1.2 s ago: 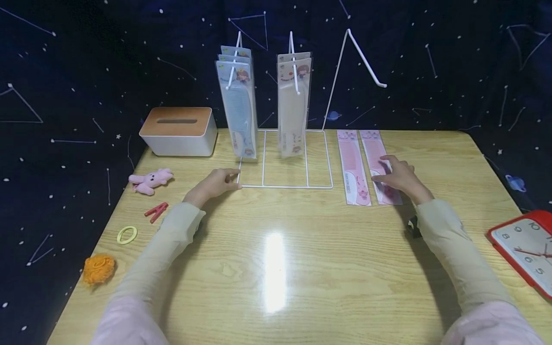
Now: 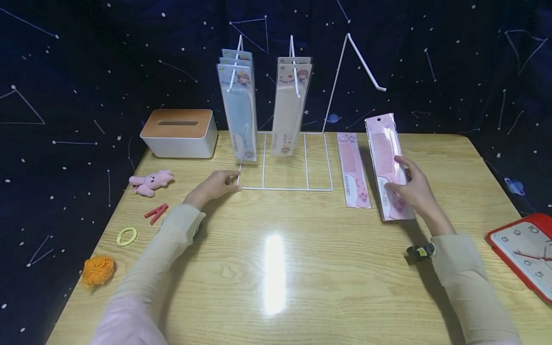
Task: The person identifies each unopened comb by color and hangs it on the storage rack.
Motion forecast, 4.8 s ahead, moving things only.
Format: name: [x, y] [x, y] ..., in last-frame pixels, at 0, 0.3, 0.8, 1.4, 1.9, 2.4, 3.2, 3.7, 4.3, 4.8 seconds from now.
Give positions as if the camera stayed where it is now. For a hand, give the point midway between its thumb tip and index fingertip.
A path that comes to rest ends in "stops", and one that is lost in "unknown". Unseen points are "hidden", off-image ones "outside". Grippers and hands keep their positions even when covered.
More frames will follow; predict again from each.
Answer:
pink packaged comb: [389, 167] [377, 171] [383, 161] [364, 135] [351, 108] [348, 100] stops
pink packaged comb: [353, 170] [353, 170] [353, 170] [353, 170] [353, 170] [353, 170] [353, 170] [360, 174] [389, 165] [403, 138]
right hand: [396, 171] [387, 181] [388, 184] [370, 153] [354, 129] [356, 136] [350, 172] [360, 177] [395, 172] [395, 168]

